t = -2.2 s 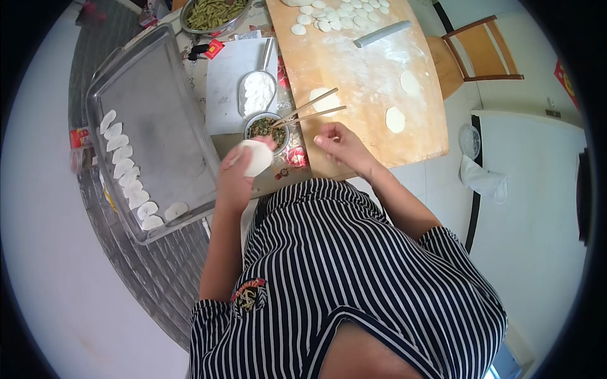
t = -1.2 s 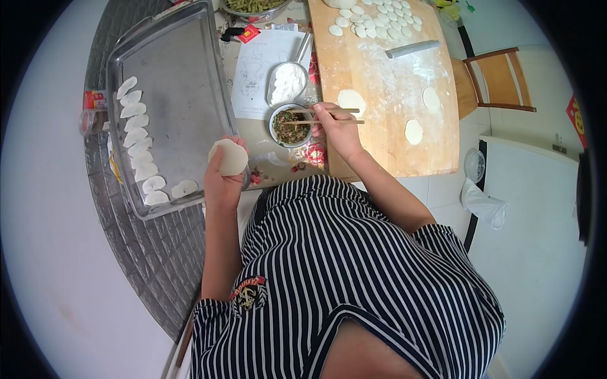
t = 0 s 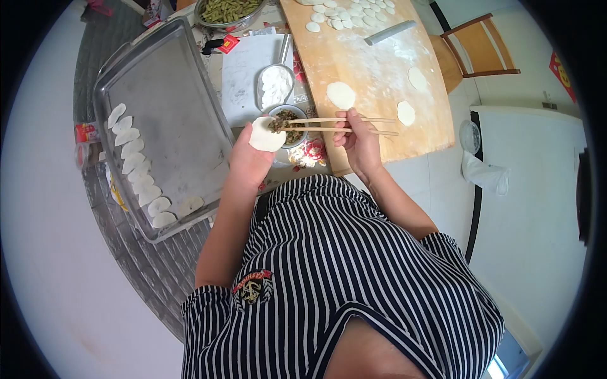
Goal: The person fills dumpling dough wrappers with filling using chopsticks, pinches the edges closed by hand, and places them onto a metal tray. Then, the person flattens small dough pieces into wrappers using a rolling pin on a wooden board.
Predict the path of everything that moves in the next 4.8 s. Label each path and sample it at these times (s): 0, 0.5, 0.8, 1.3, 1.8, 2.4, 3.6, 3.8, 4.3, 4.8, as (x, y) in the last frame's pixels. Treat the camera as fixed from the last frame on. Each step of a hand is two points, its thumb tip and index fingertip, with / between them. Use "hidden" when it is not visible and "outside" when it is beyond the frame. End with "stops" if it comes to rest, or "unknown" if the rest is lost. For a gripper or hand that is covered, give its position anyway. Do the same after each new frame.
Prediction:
white dumpling wrapper: (267, 135) (275, 130) (266, 128) (228, 138) (229, 147) (259, 139) (237, 151) (241, 149) (259, 142) (258, 142)
pair of wooden chopsticks: (337, 125) (337, 125) (338, 126) (327, 123) (317, 116) (336, 123) (338, 118) (346, 119) (347, 126) (342, 140)
left hand: (248, 124)/(268, 117) (255, 119)/(276, 109) (247, 120)/(266, 108) (210, 136)/(222, 120) (209, 145)/(222, 130) (239, 131)/(258, 118) (219, 148)/(232, 133) (225, 145)/(235, 132) (238, 135)/(256, 123) (235, 136)/(256, 120)
right hand: (354, 109)/(338, 115) (353, 108)/(335, 113) (353, 111)/(335, 116) (324, 115)/(314, 119) (315, 105)/(307, 109) (351, 108)/(332, 113) (349, 104)/(337, 110) (362, 105)/(346, 111) (378, 106)/(356, 112) (358, 123)/(339, 129)

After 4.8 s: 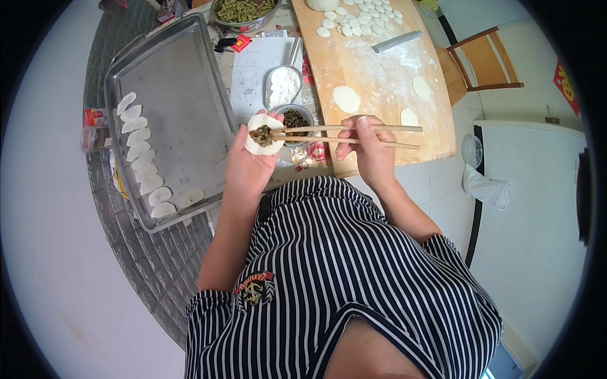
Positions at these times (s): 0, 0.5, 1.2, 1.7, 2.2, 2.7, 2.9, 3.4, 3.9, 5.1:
white dumpling wrapper: (264, 135) (245, 134) (295, 139) (308, 137) (310, 162) (251, 193) (228, 191) (208, 182) (194, 174) (279, 113)
pair of wooden chopsticks: (345, 134) (348, 121) (342, 121) stops
left hand: (242, 127)/(263, 113) (223, 128)/(242, 113) (271, 115)/(308, 110) (299, 141)/(315, 114) (321, 175)/(323, 138) (283, 224)/(269, 168) (200, 202)/(238, 167) (185, 177)/(212, 166) (164, 163)/(200, 142) (267, 104)/(282, 94)
right hand: (361, 118)/(343, 124) (354, 106)/(344, 111) (310, 172)/(301, 157) (325, 180)/(312, 162) (303, 171)/(299, 151) (273, 250)/(217, 162) (252, 268)/(198, 131) (192, 178)/(174, 158) (185, 182)/(182, 146) (284, 119)/(279, 113)

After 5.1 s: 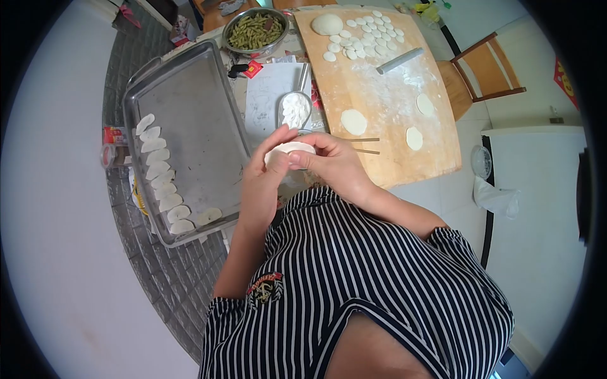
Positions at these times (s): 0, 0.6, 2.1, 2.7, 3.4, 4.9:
white dumpling wrapper: (289, 151) (283, 163) (212, 202) (198, 202) stops
pair of wooden chopsticks: (358, 145) (358, 145) (358, 145) (358, 145) (358, 145) (344, 145)
white dumpling wrapper: (414, 139) (414, 139) (414, 139) (414, 139) (414, 139) (253, 179)
left hand: (279, 146)/(291, 132) (271, 163)/(273, 154) (190, 204)/(204, 199) (188, 204)/(188, 204) (181, 198)/(182, 193) (254, 169)/(258, 158)
right hand: (294, 156)/(289, 149) (290, 163)/(284, 158) (224, 195)/(225, 193) (206, 198)/(209, 197) (361, 164)/(360, 169) (350, 158)/(346, 139)

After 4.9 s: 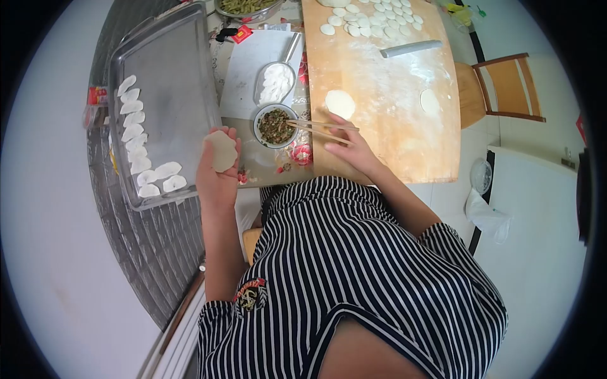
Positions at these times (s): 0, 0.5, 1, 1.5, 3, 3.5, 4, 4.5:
pair of wooden chopsticks: (322, 128) (330, 109) (320, 114) (321, 111) (318, 119) stops
white dumpling wrapper: (221, 152) (229, 168) (231, 167) (232, 166) (256, 136) (267, 138) (270, 143) (269, 144)
left hand: (207, 142)/(216, 130) (214, 158)/(222, 148) (217, 155)/(225, 146) (217, 155)/(225, 146) (232, 130)/(251, 115) (243, 128)/(262, 115) (249, 133)/(266, 121) (248, 133)/(263, 122)
right hand: (325, 143)/(326, 121) (329, 104)/(320, 105) (319, 104)/(311, 105) (319, 101)/(311, 105) (329, 103)/(312, 108) stops

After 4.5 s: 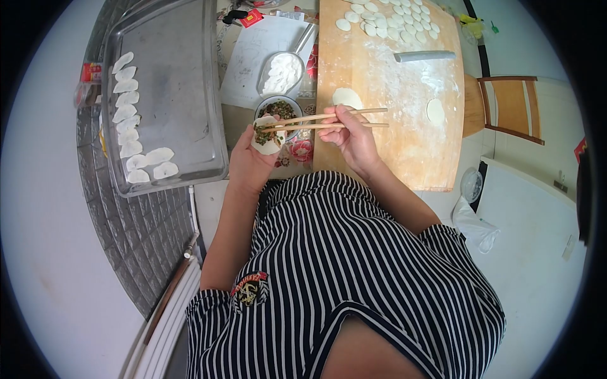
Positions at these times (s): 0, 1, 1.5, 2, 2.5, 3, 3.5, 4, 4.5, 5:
pair of wooden chopsticks: (325, 121) (323, 121) (325, 120) (329, 116) (331, 116) (329, 117) (339, 115) (332, 124) (337, 122) (339, 127)
white dumpling wrapper: (267, 135) (266, 136) (265, 135) (256, 138) (247, 138) (246, 138) (245, 140) (264, 129) stops
left hand: (251, 126)/(268, 115) (249, 126)/(266, 116) (247, 126)/(265, 117) (239, 130)/(255, 121) (229, 133)/(243, 121) (228, 133)/(242, 121) (226, 135)/(241, 123) (245, 121)/(267, 109) (245, 120)/(265, 108) (242, 119)/(262, 106)
right hand: (343, 106)/(325, 110) (337, 108)/(320, 112) (349, 104)/(330, 107) (353, 103)/(335, 104) (340, 104)/(328, 105) (331, 106)/(321, 107) (348, 102)/(334, 104) (344, 108)/(327, 111) (356, 105)/(335, 109) (354, 110)/(335, 113)

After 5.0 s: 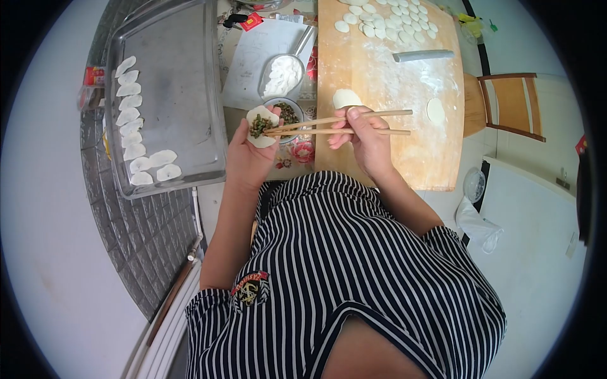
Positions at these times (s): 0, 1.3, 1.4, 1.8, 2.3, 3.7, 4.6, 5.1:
white dumpling wrapper: (262, 127) (298, 141) (302, 140) (315, 160) (316, 180) hidden hidden (304, 151)
left hand: (244, 120)/(263, 107) (276, 126)/(304, 112) (277, 128)/(304, 115) (329, 163)/(326, 133) (341, 182)/(332, 137) (309, 157)/(314, 156) (329, 183)/(323, 133) (306, 159)/(297, 125)
right hand: (353, 109)/(335, 112) (311, 162)/(304, 160) (315, 159)/(311, 160) (318, 151)/(317, 143) (332, 181)/(333, 163) (323, 163)/(292, 140) (308, 174)/(291, 158) (309, 153)/(297, 137)

